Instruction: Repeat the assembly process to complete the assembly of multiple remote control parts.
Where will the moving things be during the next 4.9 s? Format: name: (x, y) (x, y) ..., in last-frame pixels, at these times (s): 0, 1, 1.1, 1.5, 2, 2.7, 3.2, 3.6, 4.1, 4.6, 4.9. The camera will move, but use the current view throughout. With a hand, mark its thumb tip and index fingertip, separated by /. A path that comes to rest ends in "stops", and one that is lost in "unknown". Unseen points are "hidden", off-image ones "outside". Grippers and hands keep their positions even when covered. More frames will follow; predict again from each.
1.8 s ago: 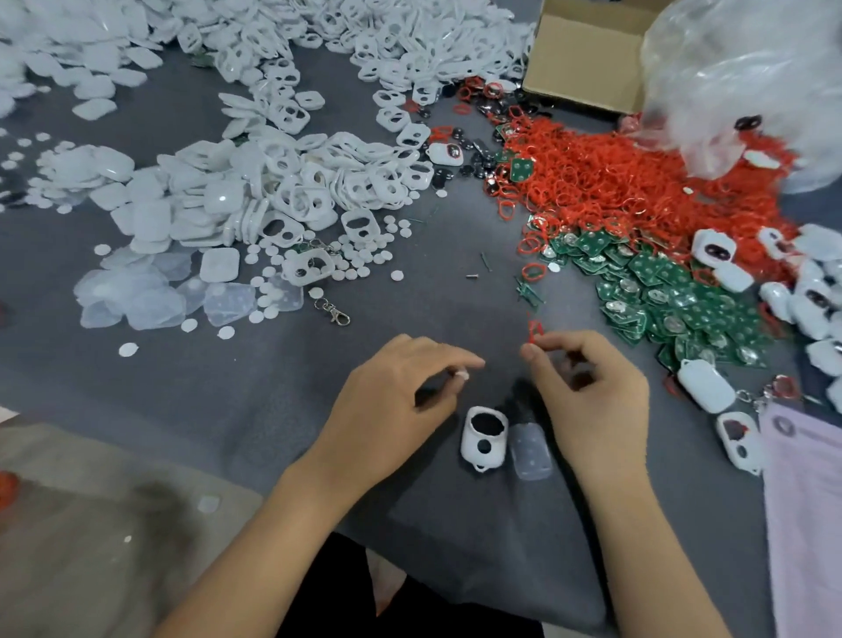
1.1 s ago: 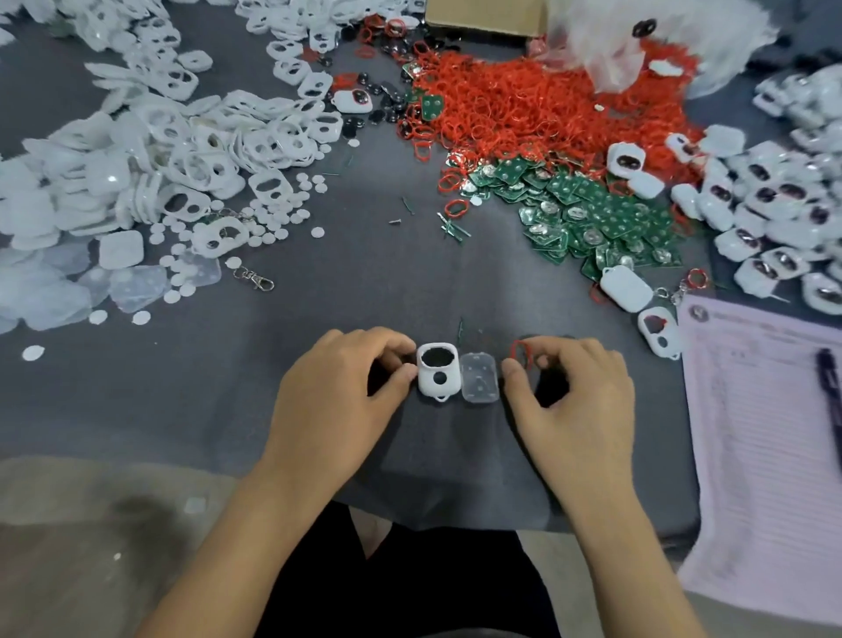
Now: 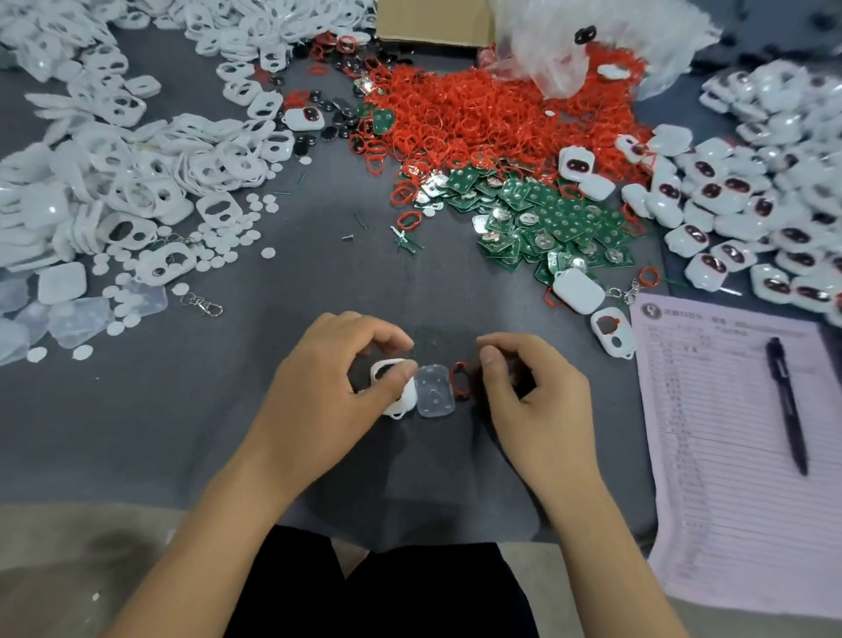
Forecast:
green circuit board with coin cell: hidden (467, 240) (452, 248) (421, 257) (436, 266) (429, 340) (421, 346) stops
left hand: (411, 367)/(408, 354) (431, 239)/(440, 236) (428, 239)/(435, 221) (397, 253)/(417, 235) (418, 267)/(421, 254) (362, 230)/(382, 229) (368, 235)/(379, 230) (373, 236)/(388, 243) (373, 239)/(388, 245) (377, 240)/(391, 248) (363, 253)/(374, 259)
right hand: (492, 353)/(480, 347) (488, 244)/(483, 237) (473, 254)/(469, 245) (447, 262)/(442, 251) (430, 274)/(432, 261) (431, 338)/(423, 319) (434, 286)/(429, 294) (407, 327)/(409, 322) (414, 332)/(414, 329) (420, 306)/(418, 319) (448, 267)/(429, 296)

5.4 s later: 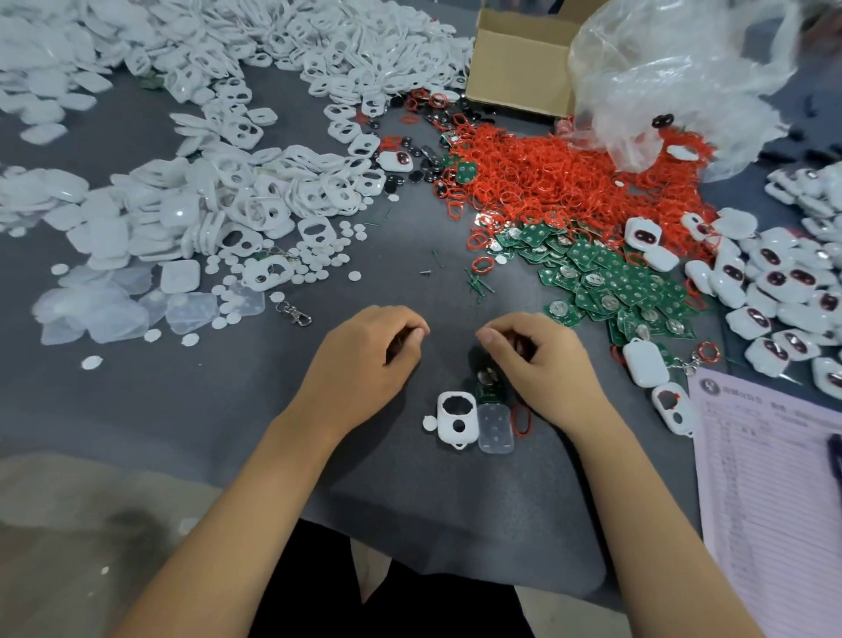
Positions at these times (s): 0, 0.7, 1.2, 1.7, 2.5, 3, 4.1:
white solid back cover: (180, 275) (180, 275) (180, 275) (288, 302) (482, 351) (440, 366) (437, 361)
left hand: (416, 331)/(422, 332) (248, 346)/(251, 335) (213, 295)/(195, 276) (211, 306)/(198, 305) (496, 376)/(461, 371) (453, 330)/(427, 347) (401, 193)/(390, 183)
right hand: (487, 328)/(481, 338) (284, 334)/(295, 329) (214, 317)/(209, 325) (223, 315)/(210, 323) (550, 373)/(541, 370) (539, 351)/(525, 355) (462, 192)/(478, 226)

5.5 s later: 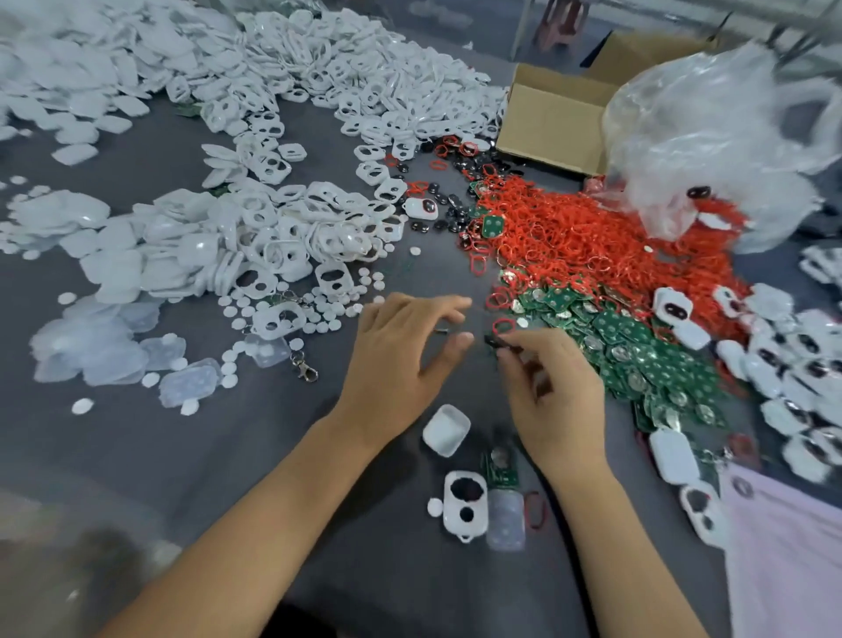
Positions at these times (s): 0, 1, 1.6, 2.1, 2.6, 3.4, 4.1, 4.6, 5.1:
white front shell with two holes: (464, 504) (460, 500) (400, 423) (441, 449) (454, 443) (459, 457) stops
red oval ring: (534, 510) (534, 510) (534, 510) (549, 495) (521, 475) (465, 443) (461, 443) (464, 449) (463, 455)
black oval lens: (496, 341) (556, 474) stops
left hand: (464, 331)/(464, 305) (477, 532)/(468, 467) (392, 395)/(435, 405) (453, 444)/(461, 425) (445, 441)/(451, 429) (463, 461)/(473, 439) (464, 452)/(491, 436) (454, 454)/(482, 441) (448, 448)/(473, 444)
right hand: (509, 350)/(507, 343) (568, 501)/(570, 474) (541, 520)/(550, 483) (566, 509)/(551, 499) (525, 474)/(529, 465) (490, 443)/(482, 436) (491, 445)/(484, 442) (485, 443)/(493, 441) (493, 453)/(481, 439)

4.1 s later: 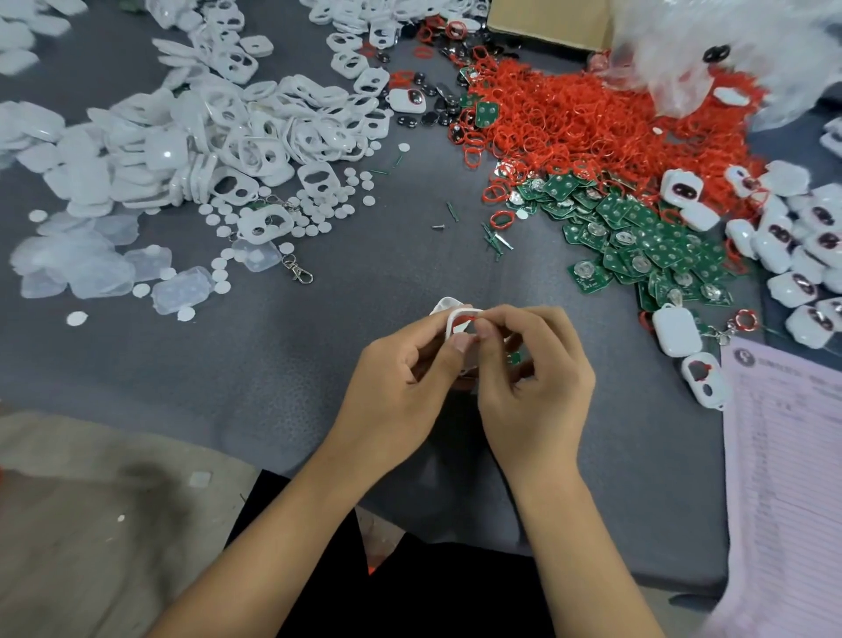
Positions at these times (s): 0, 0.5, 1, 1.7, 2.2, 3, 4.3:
red oval ring: (463, 325) (466, 326) (465, 330) (468, 327) (476, 337) (477, 336) (478, 343)
left hand: (466, 329)/(492, 307) (456, 334)/(484, 320) (450, 329)/(475, 325) (457, 333)/(485, 325) (448, 342)/(480, 300) (449, 322)/(469, 298) (451, 339)/(471, 307)
right hand: (493, 325)/(486, 323) (487, 319)/(495, 317) (496, 325)/(483, 316) (486, 352)/(480, 336) (495, 356)/(495, 342) (490, 359)/(489, 346) (503, 349)/(489, 349)

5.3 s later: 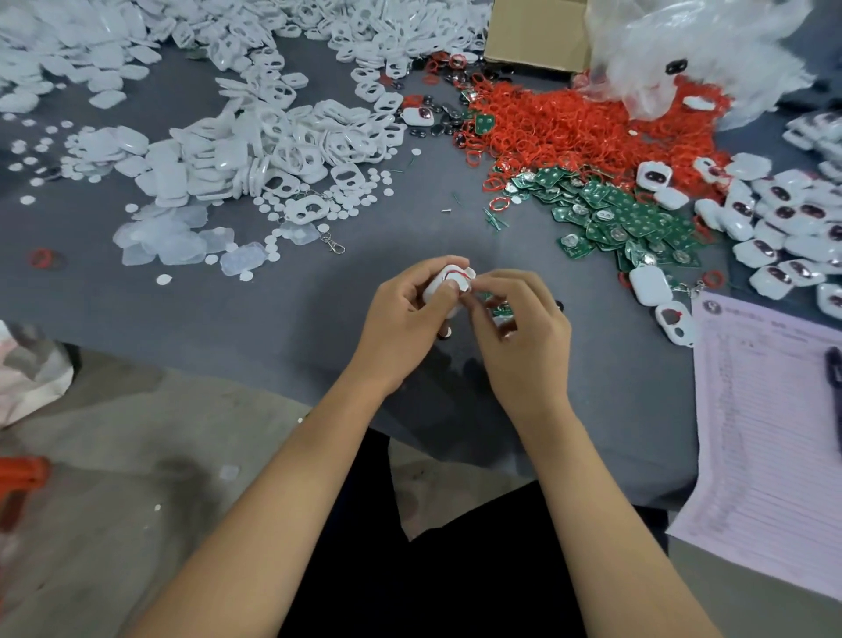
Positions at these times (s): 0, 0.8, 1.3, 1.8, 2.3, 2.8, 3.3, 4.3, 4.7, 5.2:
white front shell with two holes: (447, 287) (467, 287) (467, 293) (474, 291) (468, 291) (459, 290) (455, 293) (464, 301) (462, 296) (464, 294)
red oval ring: (459, 276) (477, 271) (476, 274) (479, 275) (472, 276) (465, 279) (460, 279) (468, 286) stops
left hand: (449, 281)/(465, 269) (466, 277)/(474, 281) (463, 274)/(475, 287) (460, 279)/(471, 268) (455, 280)/(470, 276) (446, 268)/(463, 275) (444, 268)/(466, 286) (459, 282)/(481, 301) (455, 280)/(475, 292) (451, 277)/(476, 287)
right hand: (475, 298)/(477, 286) (491, 288)/(489, 276) (489, 286)/(487, 282) (490, 282)/(498, 268) (483, 286)/(486, 270) (482, 289)/(483, 272) (477, 290)/(478, 274) (474, 287)/(481, 279) (488, 281)/(486, 260) (478, 291)/(475, 267)

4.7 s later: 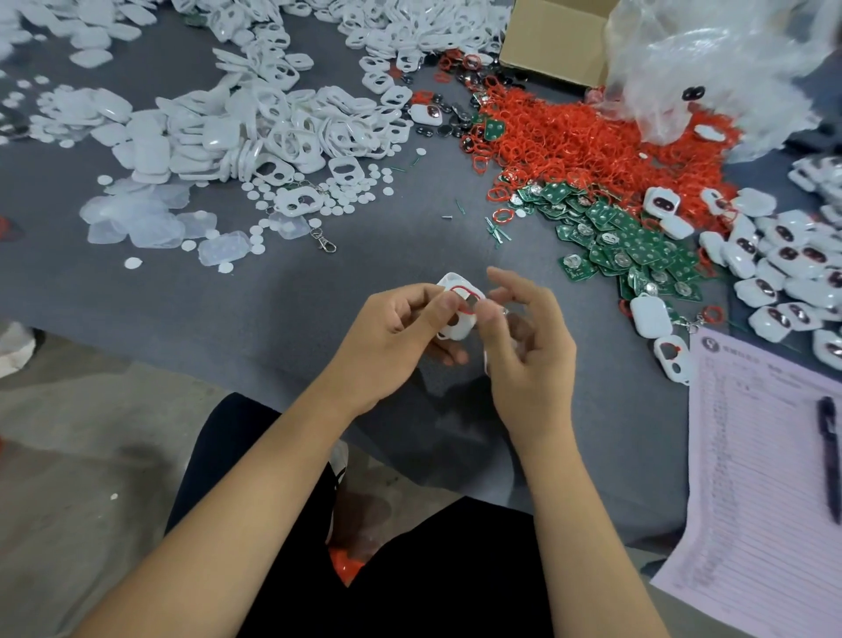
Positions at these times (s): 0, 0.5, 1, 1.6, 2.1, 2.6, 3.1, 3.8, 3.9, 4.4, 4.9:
white front shell with two holes: (458, 313) (460, 311) (473, 325) (475, 327) (464, 316) (463, 306) (461, 302) (414, 275) (413, 270) (419, 277) (441, 285)
red oval ring: (464, 300) (467, 302) (476, 312) (476, 316) (466, 307) (465, 296) (461, 290) (409, 265) (406, 262) (420, 266) (433, 279)
small white round button: (435, 348) (435, 348) (435, 348) (435, 348) (435, 348) (435, 348) (435, 348) (435, 348) (429, 341) (462, 322) (486, 320)
left hand: (452, 295)/(471, 310) (448, 292)/(473, 304) (470, 316)/(492, 317) (471, 321)/(474, 328) (464, 310)/(475, 304) (465, 328)/(475, 280) (459, 314)/(471, 273) (442, 286)/(427, 244) (435, 274)/(435, 241) (409, 263)/(438, 264) (445, 294)/(446, 282)
right hand: (487, 301)/(488, 278) (476, 310)/(475, 284) (488, 322)/(496, 316) (486, 320)/(488, 312) (615, 316)/(603, 319) (545, 335)/(554, 334) (548, 335)/(548, 324) (437, 341)/(453, 330) (433, 343)/(443, 337) (473, 325)/(476, 328) (498, 317)/(489, 308)

